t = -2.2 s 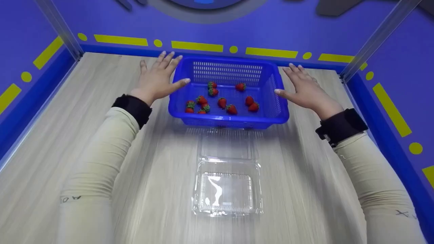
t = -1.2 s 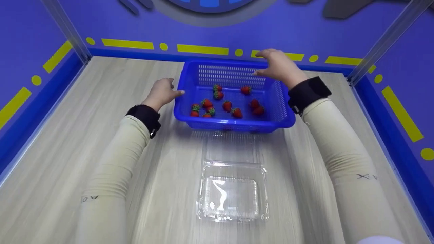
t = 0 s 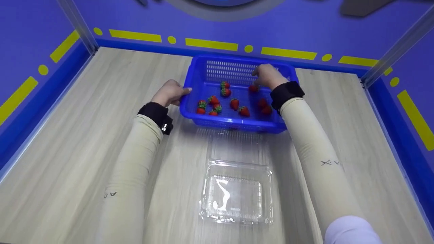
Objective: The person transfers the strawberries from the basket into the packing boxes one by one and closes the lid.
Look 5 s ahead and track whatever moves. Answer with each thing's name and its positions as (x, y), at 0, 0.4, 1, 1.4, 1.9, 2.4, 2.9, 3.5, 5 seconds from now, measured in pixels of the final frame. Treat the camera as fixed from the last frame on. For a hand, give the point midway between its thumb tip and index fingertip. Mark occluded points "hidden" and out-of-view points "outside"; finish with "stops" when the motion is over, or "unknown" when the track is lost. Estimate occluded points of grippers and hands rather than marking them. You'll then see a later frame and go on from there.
red strawberry: (254, 88) (254, 88) (253, 90) (254, 90) (258, 78) (264, 73) (270, 91) (251, 158) (242, 197)
left hand: (191, 95) (192, 94) (191, 93) (191, 94) (192, 95) (188, 84) (199, 112) (207, 152) (209, 183)
right hand: (257, 82) (255, 87) (257, 93) (260, 94) (261, 84) (266, 79) (269, 97) (253, 163) (243, 201)

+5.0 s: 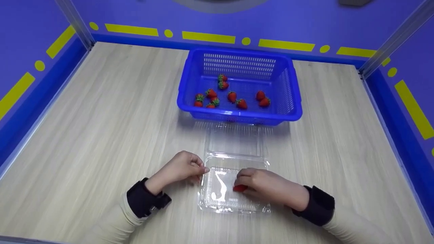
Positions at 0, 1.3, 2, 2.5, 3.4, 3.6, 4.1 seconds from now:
left hand: (207, 175) (209, 174) (200, 161) (194, 96) (188, 81) (190, 87) (189, 85)
right hand: (241, 191) (241, 193) (252, 174) (265, 108) (257, 75) (257, 79) (257, 91)

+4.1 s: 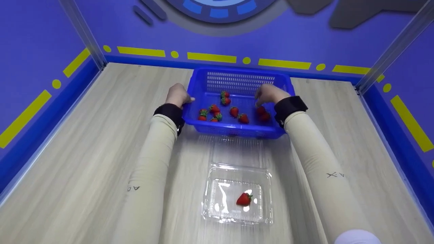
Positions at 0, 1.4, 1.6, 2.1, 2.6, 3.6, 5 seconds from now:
red strawberry: (260, 110) (259, 110) (258, 106) (258, 90) (260, 90) (260, 182) (255, 204)
left hand: (193, 100) (193, 104) (193, 104) (192, 88) (203, 83) (207, 158) (212, 185)
right hand: (258, 106) (259, 110) (260, 108) (258, 95) (259, 94) (259, 186) (255, 211)

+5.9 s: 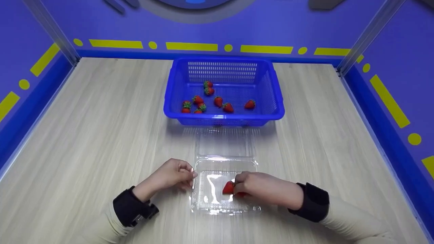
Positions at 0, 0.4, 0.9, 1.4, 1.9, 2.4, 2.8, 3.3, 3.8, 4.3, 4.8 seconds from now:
left hand: (198, 180) (198, 180) (199, 179) (191, 151) (180, 98) (171, 87) (177, 98) stops
right hand: (241, 198) (239, 198) (239, 197) (239, 188) (242, 132) (244, 80) (245, 91) (247, 99) (250, 103) (256, 103) (253, 106)

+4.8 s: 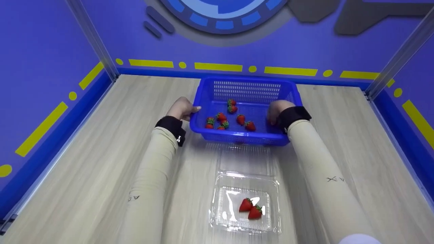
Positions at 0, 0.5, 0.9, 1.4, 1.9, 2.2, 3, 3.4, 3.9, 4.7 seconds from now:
red strawberry: hidden hidden (270, 115) (268, 104) (269, 94) (268, 92) (265, 108) (268, 117) (270, 130) (270, 177)
left hand: (201, 113) (200, 113) (201, 113) (197, 105) (195, 98) (197, 98) (201, 109) (204, 118) (214, 135) (219, 176)
right hand: (275, 126) (270, 120) (269, 117) (270, 109) (270, 100) (269, 98) (264, 114) (266, 122) (267, 136) (267, 181)

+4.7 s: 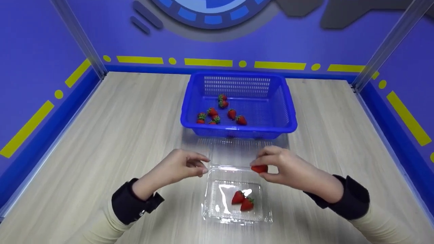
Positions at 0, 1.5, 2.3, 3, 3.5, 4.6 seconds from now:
red strawberry: (259, 168) (254, 206) (254, 209) (251, 210) (250, 207) (245, 205)
left hand: (211, 169) (210, 192) (211, 191) (212, 191) (205, 178) (194, 85)
right hand: (257, 172) (257, 212) (258, 214) (253, 214) (251, 211) (259, 86)

